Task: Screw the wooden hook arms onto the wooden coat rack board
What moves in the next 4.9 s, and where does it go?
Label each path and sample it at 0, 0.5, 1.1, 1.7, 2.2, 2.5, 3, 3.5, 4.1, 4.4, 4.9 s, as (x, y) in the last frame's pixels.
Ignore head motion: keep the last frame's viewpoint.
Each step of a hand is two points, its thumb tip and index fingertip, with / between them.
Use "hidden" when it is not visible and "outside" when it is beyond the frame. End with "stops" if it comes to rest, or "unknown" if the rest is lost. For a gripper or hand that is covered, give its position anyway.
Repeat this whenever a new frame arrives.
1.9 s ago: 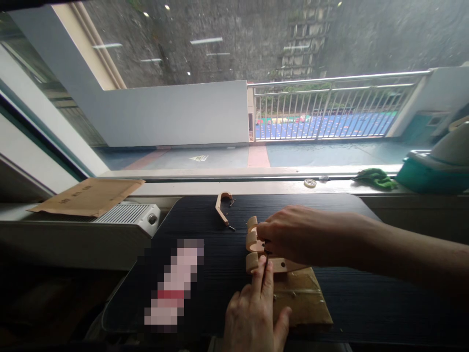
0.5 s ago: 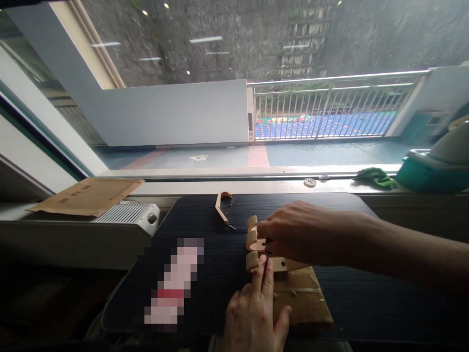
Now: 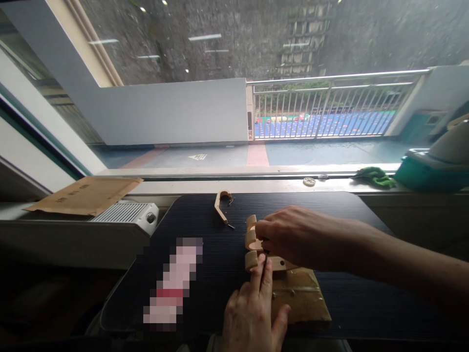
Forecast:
black-handled screwdriver: (266, 249) (271, 253) (272, 254) (268, 238) (268, 239) (269, 243) (269, 241) (269, 243) (271, 243) (270, 242) (269, 247)
left hand: (275, 306)/(269, 262) (275, 309)/(267, 265) (273, 313)/(268, 264) (270, 312)/(266, 264) (269, 313)/(266, 265) (271, 314)/(266, 266) (272, 313)/(267, 266) (272, 313)/(267, 266) (271, 312)/(266, 265) stops
right hand: (267, 246)/(270, 250) (267, 240)/(269, 243) (269, 240)/(255, 239) (264, 237)/(252, 226) (263, 236)/(256, 229) (268, 237)/(257, 229) (264, 235)/(256, 227) (266, 231)/(257, 225) (271, 231)/(260, 228) (267, 229)/(266, 231) (263, 233)/(267, 237)

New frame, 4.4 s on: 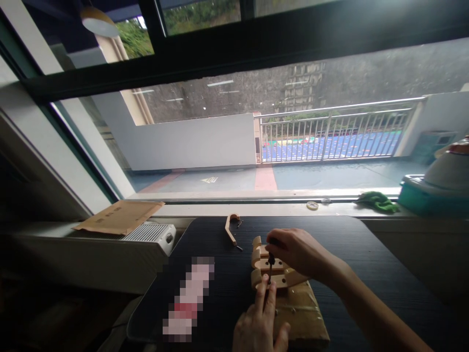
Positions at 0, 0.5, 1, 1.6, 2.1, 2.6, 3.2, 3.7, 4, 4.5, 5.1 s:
black-handled screwdriver: (271, 258) (270, 262) (270, 264) (282, 276) (283, 289) (282, 290) (291, 264) (277, 256) (276, 259) (278, 252) (277, 232)
left hand: (276, 328)/(272, 284) (277, 328)/(273, 285) (276, 330)/(273, 285) (279, 331)/(274, 287) (281, 331)/(271, 288) (281, 330)/(272, 287) (280, 330)/(272, 289) (281, 338)/(275, 295) (283, 339)/(276, 295) stops
right hand: (268, 247)/(268, 249) (265, 250)/(269, 254) (270, 259)/(275, 264) (291, 273)/(293, 282) (301, 307)/(284, 292) (300, 307)/(283, 292) (295, 269)/(288, 262) (274, 247)/(272, 250) (275, 250)/(275, 254) (274, 248)/(274, 252) (276, 241)/(273, 240)

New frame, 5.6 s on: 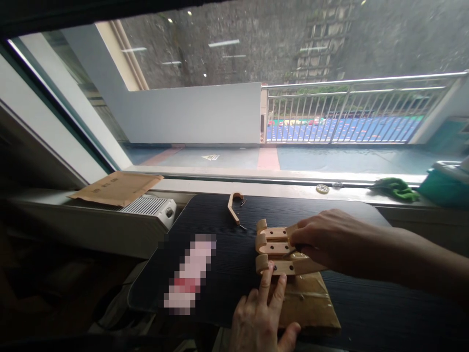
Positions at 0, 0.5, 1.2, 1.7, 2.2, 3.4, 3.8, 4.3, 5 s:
black-handled screwdriver: (293, 246) (283, 259) (277, 263) (277, 264) hidden hidden (280, 253) (278, 259) (279, 258)
right hand: (311, 246)/(310, 260) (294, 258)/(288, 267) (287, 264)/(283, 267) (287, 262)/(281, 266) (288, 264)/(289, 271) (288, 263)/(285, 263) (291, 255)/(286, 256) (287, 254)/(289, 257) (285, 251)/(289, 257)

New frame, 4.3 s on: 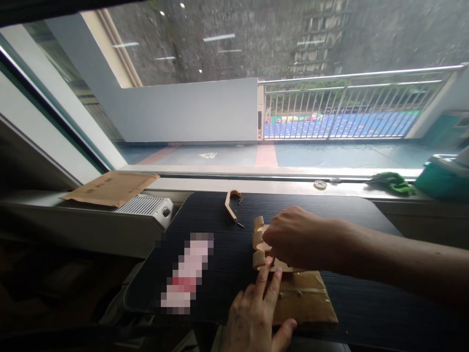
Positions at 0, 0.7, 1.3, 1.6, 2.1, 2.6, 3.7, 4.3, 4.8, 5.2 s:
right hand: (283, 251)/(285, 254) (281, 249)/(285, 254) (288, 256)/(285, 257) (290, 252)/(284, 252) (284, 252)/(285, 254) (293, 261)/(286, 262) (285, 246)/(285, 250) (280, 249)/(282, 253) (286, 252)/(285, 257) (278, 248)/(280, 249)

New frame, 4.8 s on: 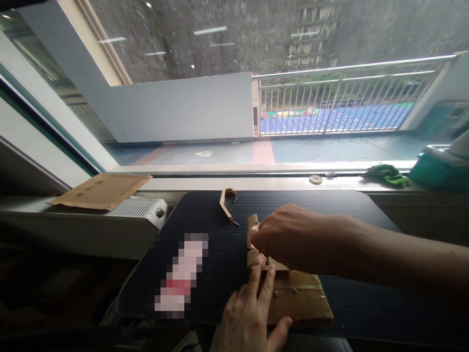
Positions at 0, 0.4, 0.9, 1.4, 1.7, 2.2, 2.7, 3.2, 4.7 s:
left hand: (279, 314)/(272, 266) (277, 314)/(272, 266) (279, 314)/(272, 266) (278, 314)/(271, 266) (279, 313)/(273, 265) (279, 314)/(272, 265) (278, 313)/(272, 266) (277, 316)/(272, 265) (267, 328)/(275, 288)
right hand: (279, 251)/(278, 256) (270, 247)/(274, 248) (273, 252)/(276, 252) (284, 249)/(280, 255) unknown

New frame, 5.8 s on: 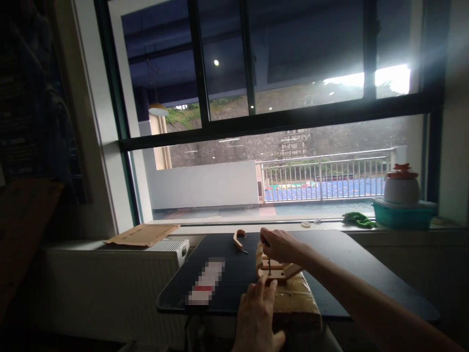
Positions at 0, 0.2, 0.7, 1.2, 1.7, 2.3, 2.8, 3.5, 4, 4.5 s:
black-handled screwdriver: (267, 250) (267, 249) (270, 250) (268, 251) (269, 251) (267, 251) (300, 267) (303, 253) (293, 262) (290, 280)
brown rack board with three wooden hooks: (287, 288) (287, 288) (287, 288) (287, 288) (287, 288) (287, 288) (287, 288) (285, 278) (267, 261) (267, 253)
left hand: (273, 337)/(274, 284) (274, 334)/(275, 276) (280, 328)/(276, 274) (281, 330)/(275, 274) (279, 330)/(275, 274) (279, 330)/(276, 274) (245, 258)/(247, 261) (265, 254)/(267, 261) (255, 259)/(238, 248) (263, 257)/(246, 245)
right hand: (266, 246)/(263, 243) (266, 246)/(260, 240) (266, 244)/(266, 243) (267, 244)/(264, 245) (266, 244)/(265, 241) (262, 242)/(263, 242) (311, 266)/(306, 268) (315, 257)/(308, 255) (301, 262)/(295, 261) (293, 279)/(290, 276)

